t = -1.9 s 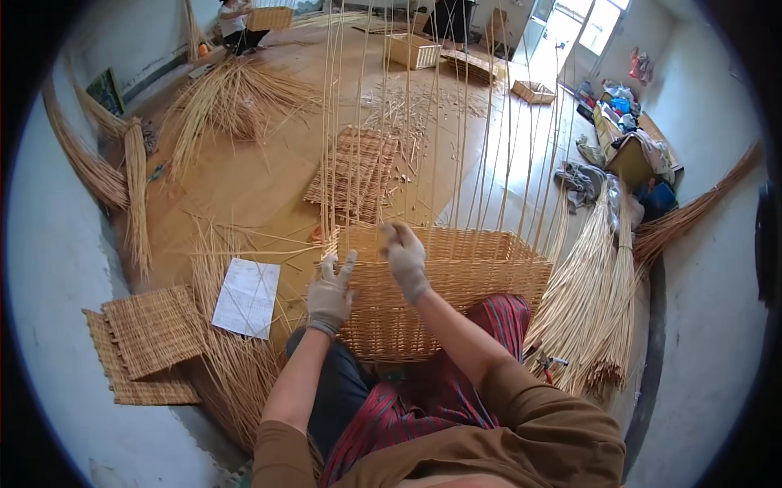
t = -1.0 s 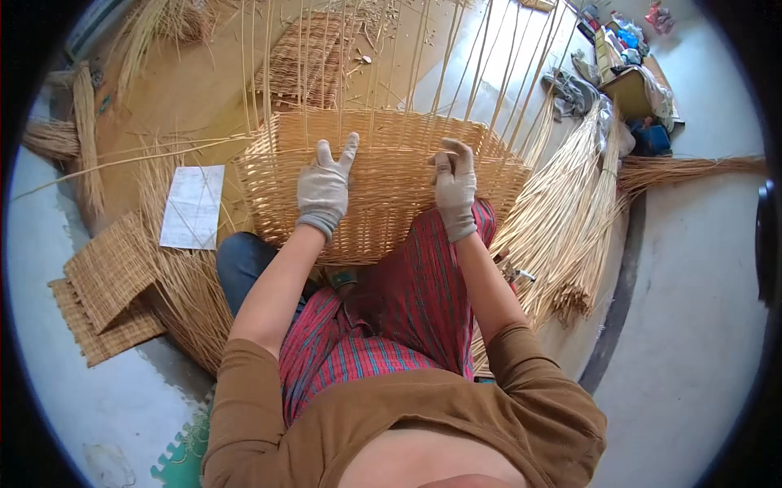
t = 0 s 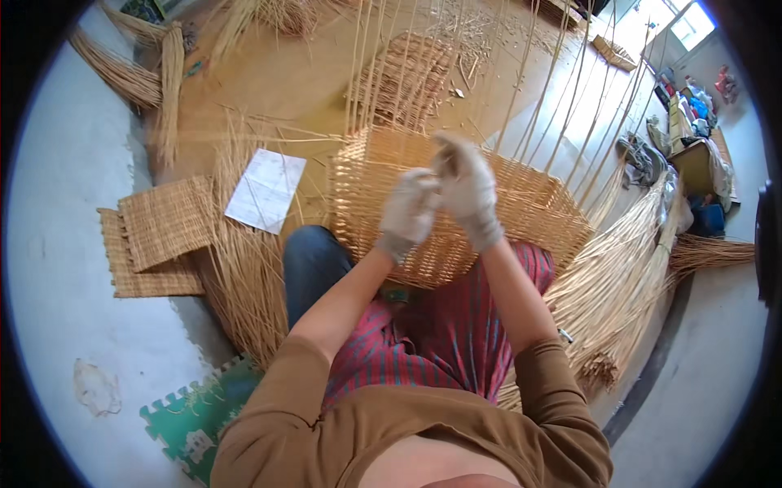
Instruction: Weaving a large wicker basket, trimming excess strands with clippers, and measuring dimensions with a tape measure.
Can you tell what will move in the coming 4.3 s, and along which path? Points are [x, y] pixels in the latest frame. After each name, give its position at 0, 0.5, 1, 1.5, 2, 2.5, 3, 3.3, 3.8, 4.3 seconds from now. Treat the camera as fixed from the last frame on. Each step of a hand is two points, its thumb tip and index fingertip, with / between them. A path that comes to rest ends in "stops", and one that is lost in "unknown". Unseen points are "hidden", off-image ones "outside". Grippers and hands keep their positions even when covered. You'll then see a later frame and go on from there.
large wicker basket: [455, 207] [455, 201] [443, 201] [447, 205] [451, 209] [455, 215] [450, 205] [453, 196] [469, 208] [452, 183]
long wicker weaving strand: [275, 142] [262, 196] [428, 173] [452, 167] [484, 182] hidden hidden hidden hidden hidden
left hand: [433, 197]/[434, 174] [340, 176]/[331, 155] [349, 160]/[337, 145] [356, 155]/[338, 143] [436, 194]/[444, 159] [399, 224]/[391, 187] [342, 188]/[333, 153] [377, 161]/[377, 109] [377, 159]/[384, 111] [406, 268]/[426, 232]
right hand: [440, 165]/[445, 132] [285, 188]/[290, 189] [404, 164]/[395, 165] [436, 148]/[441, 136] [498, 178]/[517, 158] [569, 242]/[594, 240] [537, 267]/[545, 271] [540, 263]/[549, 259] [539, 263]/[549, 263] [524, 299]/[533, 291]

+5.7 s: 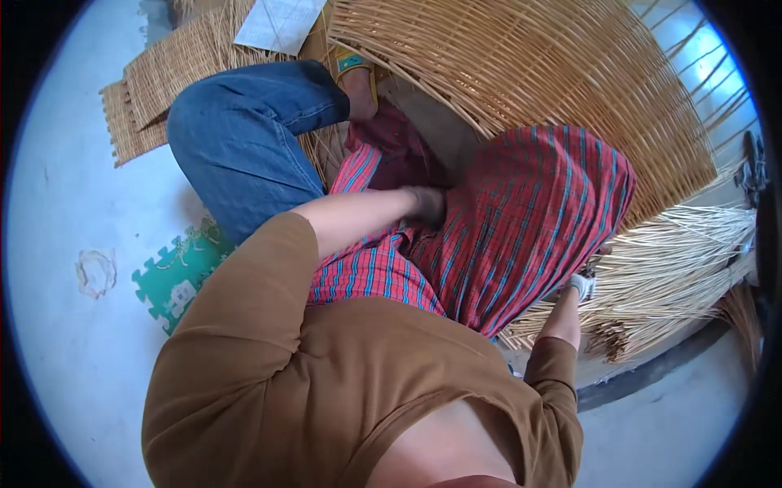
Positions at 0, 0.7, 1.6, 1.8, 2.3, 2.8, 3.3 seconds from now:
large wicker basket: [550, 79] [585, 85] [514, 67] stops
red-handled clippers: [591, 266] [623, 356] [547, 441] [554, 437] [559, 432] [569, 419] [575, 415]
blue tape measure: hidden hidden [487, 186] [480, 179] [465, 181] [451, 183] [439, 185]
left hand: [447, 219]/[451, 208] [454, 75]/[491, 56] [493, 287]/[489, 287] [473, 198]/[473, 195] [470, 203]/[480, 189] [459, 184]/[456, 182] [440, 212]/[432, 206]
right hand: [576, 277]/[591, 279] [604, 355]/[610, 346] [556, 419]/[561, 415] [562, 414]/[568, 411] [569, 408]/[582, 407] [570, 404]/[581, 400] [575, 401]/[586, 395]

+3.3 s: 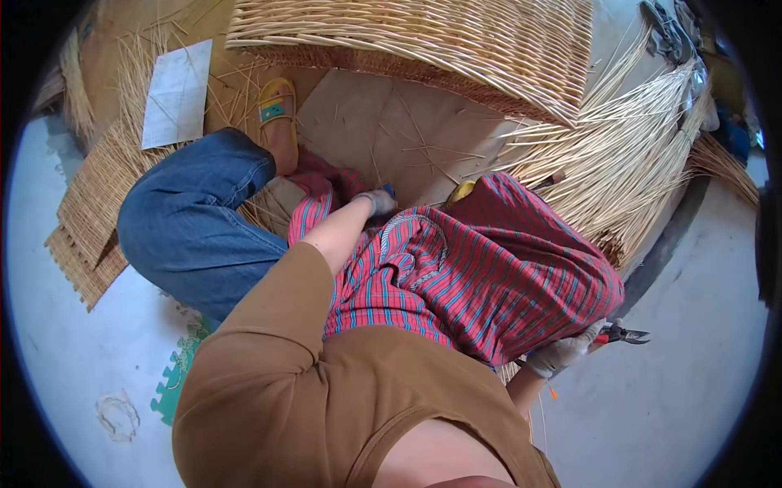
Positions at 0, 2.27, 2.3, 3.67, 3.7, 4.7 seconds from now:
large wicker basket: [422, 43] [407, 23] [428, 31] [419, 46] [419, 46] [425, 27]
red-handled clippers: [613, 334] hidden hidden [514, 145] [539, 139] [595, 103]
blue tape measure: [387, 192] [362, 131] [380, 134] [415, 188] [410, 181] [402, 160]
left hand: [399, 215]/[390, 213] [386, 143]/[367, 113] [391, 147]/[372, 117] [437, 189]/[437, 144] [437, 175]/[432, 147] [397, 119]/[402, 120]
right hand: [607, 326]/[614, 314] outside outside [474, 153]/[465, 156] [505, 140]/[492, 143] [571, 101]/[582, 104]

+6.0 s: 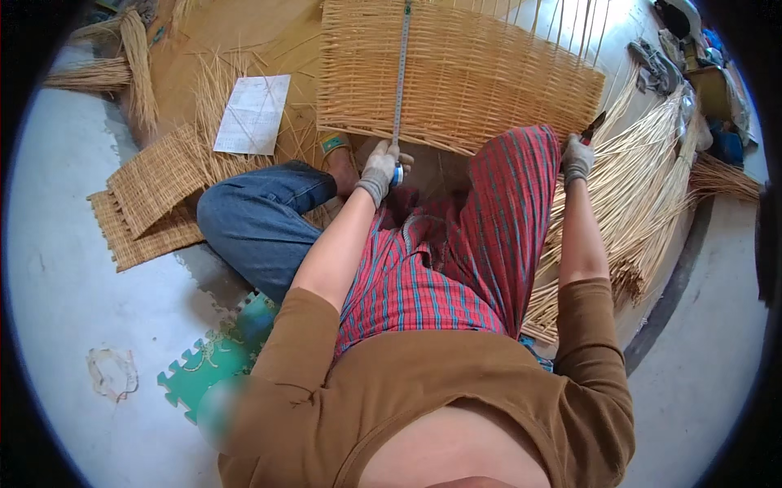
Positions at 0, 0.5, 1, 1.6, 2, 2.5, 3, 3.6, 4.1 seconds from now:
large wicker basket: [455, 76] [469, 74] [474, 91] [461, 65] [461, 65] [461, 65] [451, 67] [459, 67] [450, 65]
red-handled clippers: [589, 132] [600, 140] [597, 174] [550, 122] [436, 118] [584, 116] [586, 131] [590, 132] [465, 78]
blue tape measure: [397, 174] [406, 172] [419, 155] [446, 119] [421, 133] [373, 126] [381, 155] [379, 167] [313, 87]
left hand: [401, 141]/[407, 145] [406, 140]/[410, 145] [353, 70]/[359, 77] [478, 120]/[472, 72] [424, 143]/[434, 98] [369, 88]/[381, 103] [374, 118]/[386, 130] [372, 138]/[376, 138] [320, 50]/[318, 51]
right hand: [578, 135]/[579, 143] [582, 138]/[586, 143] [579, 167]/[584, 168] [521, 139]/[519, 133] [420, 141]/[421, 144] [565, 118]/[561, 123] [570, 120]/[563, 124] [567, 125]/[560, 123] [465, 105]/[487, 72]

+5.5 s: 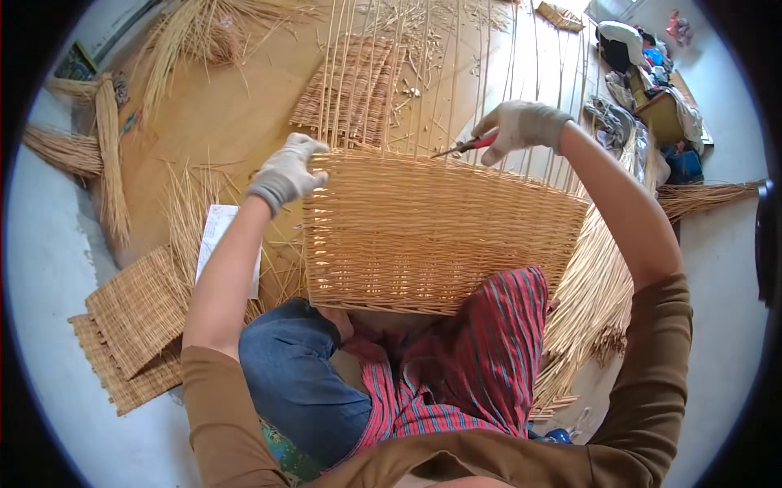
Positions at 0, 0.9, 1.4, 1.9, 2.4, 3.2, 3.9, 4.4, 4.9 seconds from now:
large wicker basket: [440, 232] [452, 234] [445, 235] [448, 236] [451, 239] [463, 239] [469, 251] stops
red-handled clippers: [470, 145] [451, 150] [474, 145] [508, 140] [501, 155] [586, 255] [529, 307] [539, 316] [597, 292]
short wicker offcut: hidden hidden hidden hidden hidden hidden [507, 416] [485, 428] [508, 414]
left hand: [327, 173]/[324, 137] [409, 156]/[395, 151] [427, 166]/[416, 161] [448, 172]/[437, 166] [455, 169]/[446, 164] [469, 162]/[459, 156] [547, 330]/[538, 283] [537, 340]/[532, 303] [513, 346]/[510, 321]
right hand: [489, 160]/[480, 132] [479, 160]/[465, 131] [508, 149]/[481, 122] [539, 147]/[518, 121] [532, 154]/[511, 131] [569, 260]/[569, 262] [514, 331]/[513, 318] [512, 354]/[512, 345] [567, 304]/[562, 296]

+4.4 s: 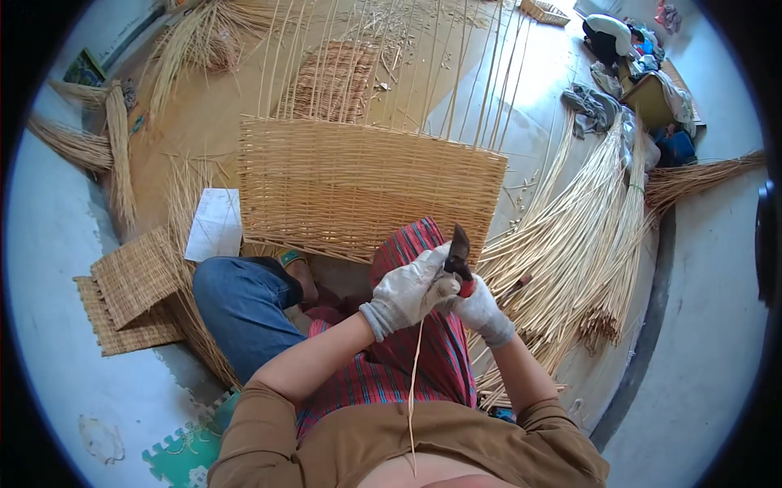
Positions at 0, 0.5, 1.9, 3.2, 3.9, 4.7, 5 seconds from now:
large wicker basket: [369, 189] [369, 189] [365, 183] [368, 186] [369, 190] [359, 223] [350, 223]
red-handled clippers: [459, 262] [527, 238] [477, 189] [473, 197] [474, 195] [462, 260] [430, 200]
blue tape measure: hidden hidden [394, 279] [428, 292] [434, 292] hidden hidden
short wicker offcut: [413, 384] [435, 370] [442, 308] [442, 308] [442, 308] hidden hidden
left hand: [453, 284]/[450, 249] [428, 289]/[428, 267] [390, 251]/[393, 256] [427, 264]/[435, 269] [435, 265]/[441, 267] [379, 202]/[375, 187] [364, 183]/[362, 176]
right hand: [432, 300]/[433, 292] [490, 250]/[486, 243] [466, 213]/[477, 209] [462, 220]/[481, 208] [463, 222]/[483, 209] [434, 272]/[460, 258] [432, 228]/[450, 192]

